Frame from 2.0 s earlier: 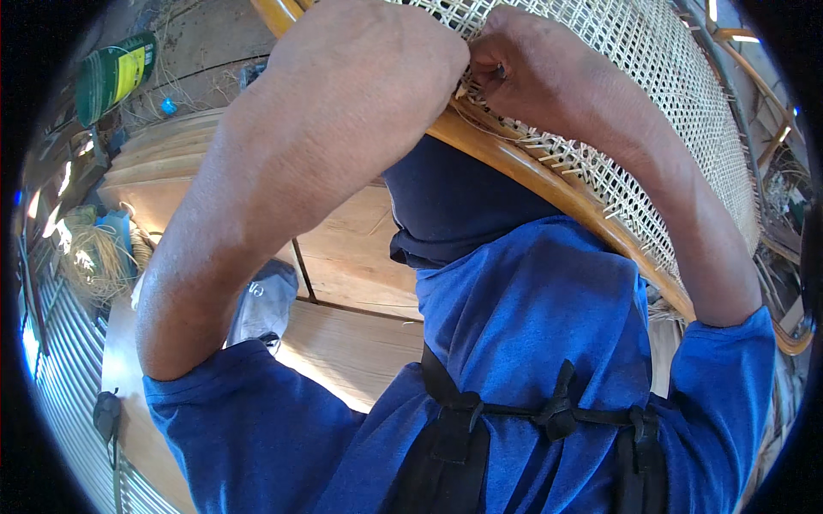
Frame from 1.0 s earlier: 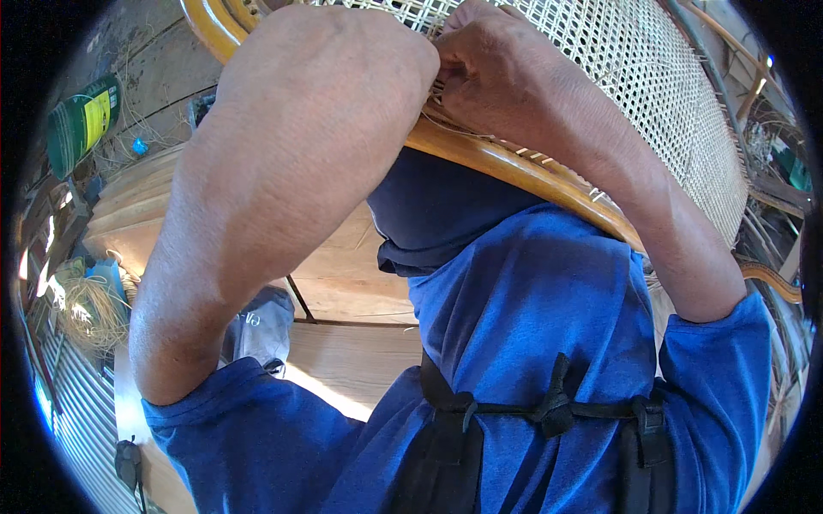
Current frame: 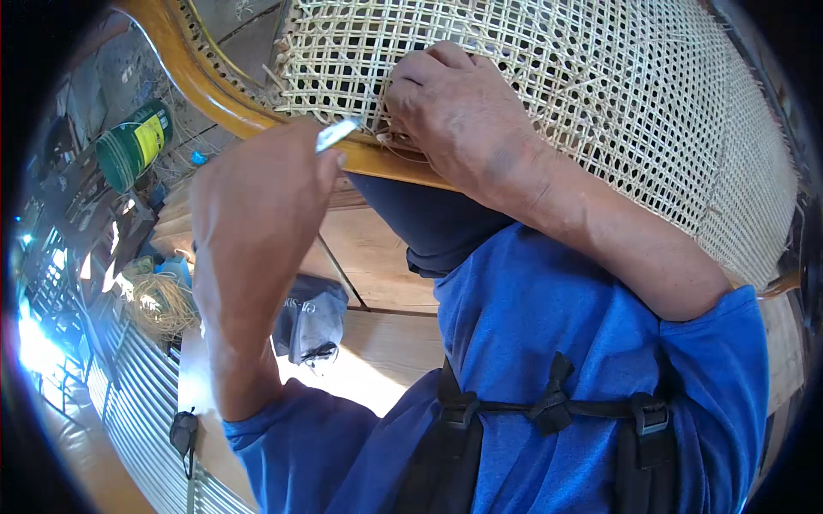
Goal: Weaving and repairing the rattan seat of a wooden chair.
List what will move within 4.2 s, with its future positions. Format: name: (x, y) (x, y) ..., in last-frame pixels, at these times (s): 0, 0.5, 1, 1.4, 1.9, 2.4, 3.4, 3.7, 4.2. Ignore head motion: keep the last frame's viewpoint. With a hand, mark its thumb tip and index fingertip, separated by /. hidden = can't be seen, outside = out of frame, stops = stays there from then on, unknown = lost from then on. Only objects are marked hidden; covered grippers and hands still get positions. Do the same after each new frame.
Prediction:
small knife with black handle: (329, 137) (361, 134) (379, 139) (353, 139) (355, 131) (368, 139) (361, 154) (360, 157) (649, 156)
left hand: (337, 156)/(322, 161) (367, 148)/(359, 129) (364, 154)/(355, 143) (371, 145)/(356, 145) (363, 146)/(344, 146) (365, 153)/(358, 149) (382, 139)/(369, 147) (381, 134)/(369, 144) (682, 180)/(670, 165)
right hand: (403, 127)/(399, 110) (418, 118)/(409, 103) (521, 195)/(522, 181) (600, 208)/(610, 203) (605, 195)/(607, 190) (602, 188)/(602, 182) (573, 234)/(560, 221) (549, 212)/(556, 153) (670, 193)/(618, 182)

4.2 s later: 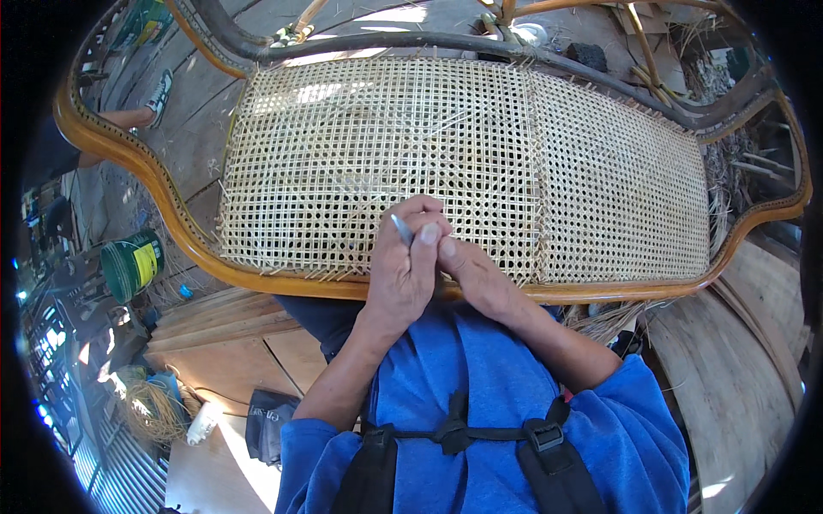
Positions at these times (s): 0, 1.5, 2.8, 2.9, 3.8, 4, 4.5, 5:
small knife with black handle: (404, 233) (569, 117) (454, 179) (444, 177) (429, 182) (429, 186) (425, 185) (415, 172)
long thin rattan strand: hidden hidden (405, 169) (399, 169) (394, 172) (392, 172) (390, 176) (368, 177)
left hand: (435, 235)/(442, 228) (396, 196)/(393, 200) (377, 198)/(379, 189) (377, 197)/(379, 188) (375, 208)/(377, 203) (374, 206)/(376, 201) (374, 210)/(375, 201) (338, 193)/(347, 187)
right hand: (439, 248)/(415, 260) (555, 105)/(563, 115) (456, 177)/(479, 187) (446, 177)/(467, 184) (438, 182)/(460, 186) (436, 194)/(453, 193) (438, 199)/(446, 199) (421, 175)/(441, 176)

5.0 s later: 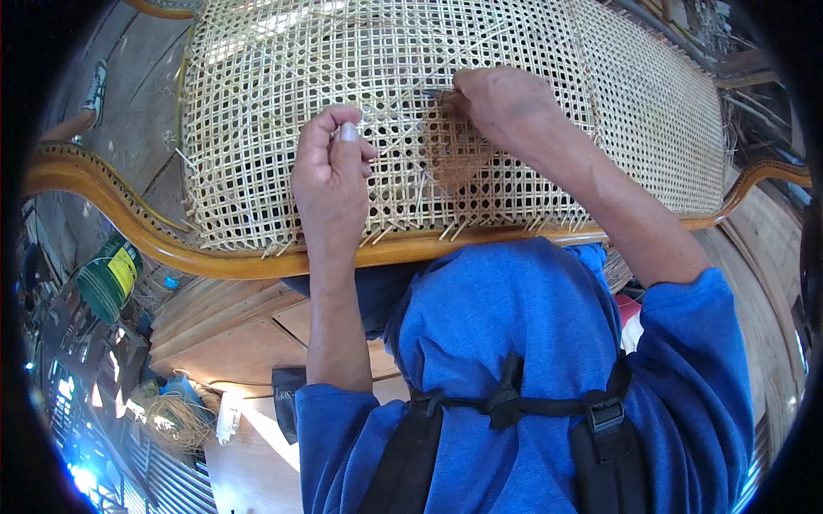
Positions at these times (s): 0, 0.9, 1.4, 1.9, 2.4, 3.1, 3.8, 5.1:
small knife with black handle: (444, 96) (444, 84) (441, 83) (586, 115) (490, 79) (485, 79) (478, 76) (471, 60)
long thin rattan strand: (375, 108) (394, 110) (394, 110) (424, 70) (400, 85) (393, 89) (383, 85) (393, 82)
left hand: (353, 133)/(363, 123) (426, 242)/(428, 233) (414, 176)/(412, 159) (435, 108)/(436, 101) (441, 103)/(436, 93) (443, 98)/(439, 95) (436, 101)/(431, 96) (432, 104)/(426, 98)
right hand: (454, 99)/(476, 100) (436, 88)/(475, 94) (438, 85)/(470, 94) (549, 77)/(568, 114) (498, 71)/(522, 88) (511, 83)/(517, 85) (493, 83)/(499, 84) (474, 60)/(500, 65)

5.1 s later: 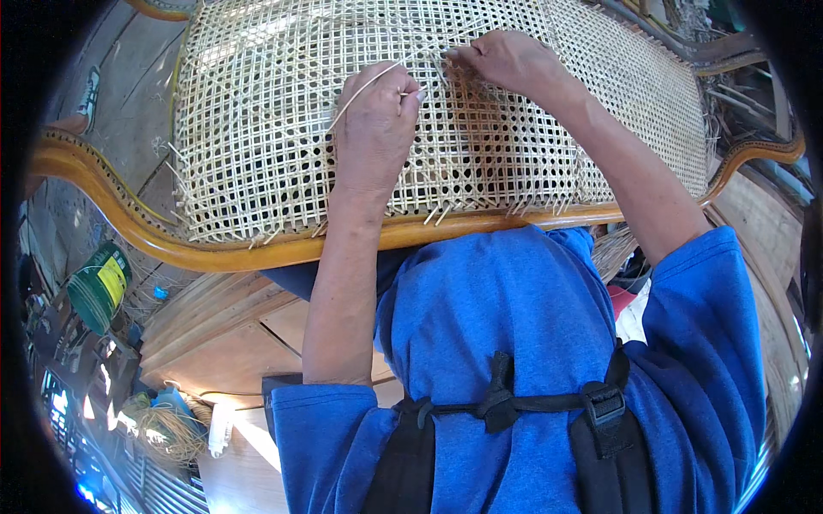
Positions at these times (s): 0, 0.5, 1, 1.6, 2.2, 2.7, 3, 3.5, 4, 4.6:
small knife with black handle: (450, 55) (457, 51) (468, 41) (481, 40) (571, 111) (572, 132) (573, 132) (575, 132) (550, 108) (557, 189)
long thin rattan strand: (375, 78) (375, 79) (375, 73) (379, 76) (354, 27) (364, 9) (451, 29) (460, 37) (463, 96) (463, 203)
left hand: (413, 94)/(407, 89) (416, 94)/(409, 87) (417, 93)/(408, 85) (418, 90)/(415, 83) (466, 51)/(455, 61) (475, 24)/(472, 39) (479, 46)/(470, 65) (474, 27)/(462, 63) (375, 203)/(347, 215) (450, 218)/(450, 206)
right hand: (453, 54)/(479, 59) (461, 48)/(490, 67) (465, 45)/(496, 72) (470, 34)/(504, 59) (508, 62)/(544, 102) (529, 68)/(546, 109) (534, 70)/(544, 111) (536, 69)/(545, 109) (533, 74)/(544, 113) (534, 193)/(538, 187)

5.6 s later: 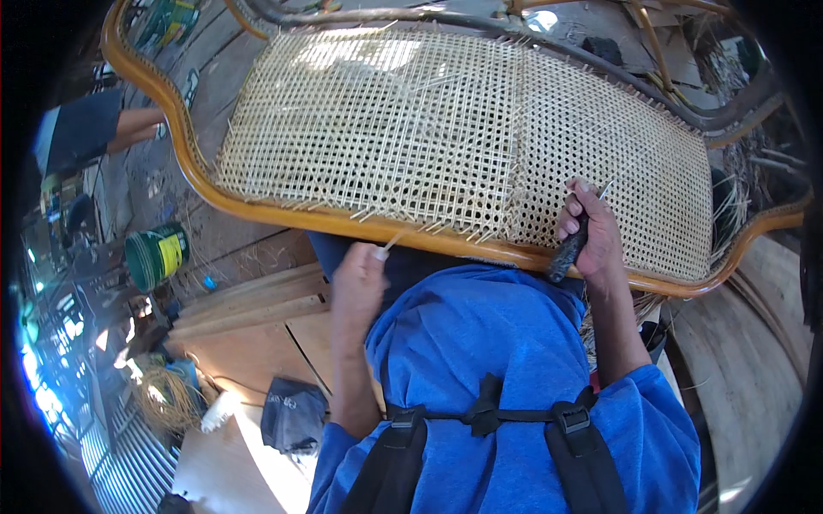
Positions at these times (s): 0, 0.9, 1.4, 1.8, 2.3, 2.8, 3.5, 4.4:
small knife with black handle: (575, 239) (449, 271) (374, 229) (357, 238) (350, 238) (345, 238) (336, 263) (477, 100)
long thin rattan strand: (393, 240) (456, 222) (438, 153) (439, 151) (430, 155) (427, 154) (450, 149) (511, 97)
left hand: (379, 252)/(381, 258) (440, 239)/(445, 249) (362, 206)/(360, 221) (340, 213)/(341, 231) (327, 220)/(327, 231) (322, 221)/(320, 232) (329, 234)/(326, 243) (473, 100)/(455, 107)
right hand: (583, 184)/(570, 187) (462, 202)/(449, 210) (519, 95)/(517, 97) (522, 90)/(524, 92) (528, 89)/(532, 87) (529, 89)/(532, 86) (550, 71)/(544, 75) (521, 97)/(522, 106)

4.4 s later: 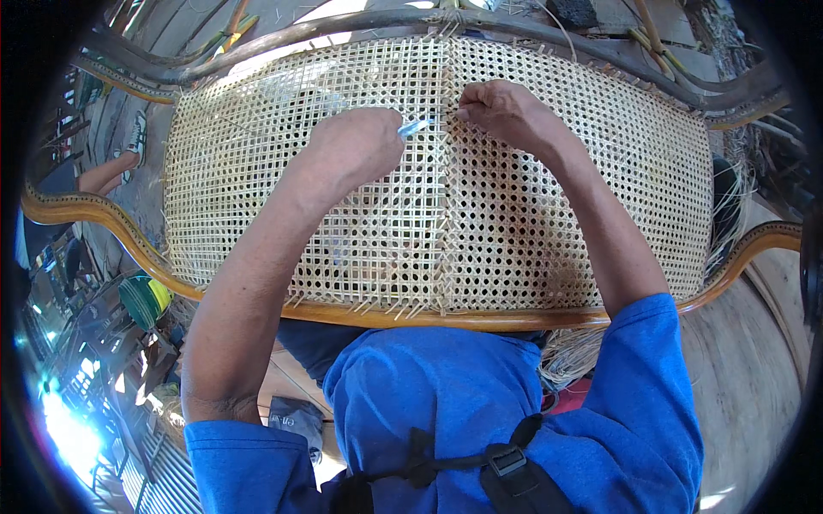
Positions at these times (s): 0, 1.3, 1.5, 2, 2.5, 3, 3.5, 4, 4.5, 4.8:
small knife with black handle: (404, 131) (344, 124) (334, 123) (334, 172) (307, 140) (323, 147) (340, 184) (292, 153) (315, 166) (332, 138)
long thin rattan strand: (450, 112) (451, 124) (450, 121) (440, 106) (443, 133) (433, 127) (412, 118) (433, 142) (430, 140) (442, 138)
left hand: (397, 135)/(380, 144) (405, 134)/(395, 135) (403, 132)/(394, 133) (350, 157)/(316, 170) (391, 135)/(383, 137) (417, 130)/(393, 137) (343, 174)/(314, 187) (377, 146)/(373, 147) (392, 148)/(385, 151) (399, 146)/(398, 144)
right hand: (463, 113)/(468, 120) (458, 117)/(470, 131) (453, 120)/(463, 131) (425, 102)/(429, 103) (446, 131)/(466, 137) (440, 124)/(440, 127) (411, 130)/(415, 124) (437, 141)/(451, 144) (435, 141)/(449, 143) (444, 144)/(453, 146)

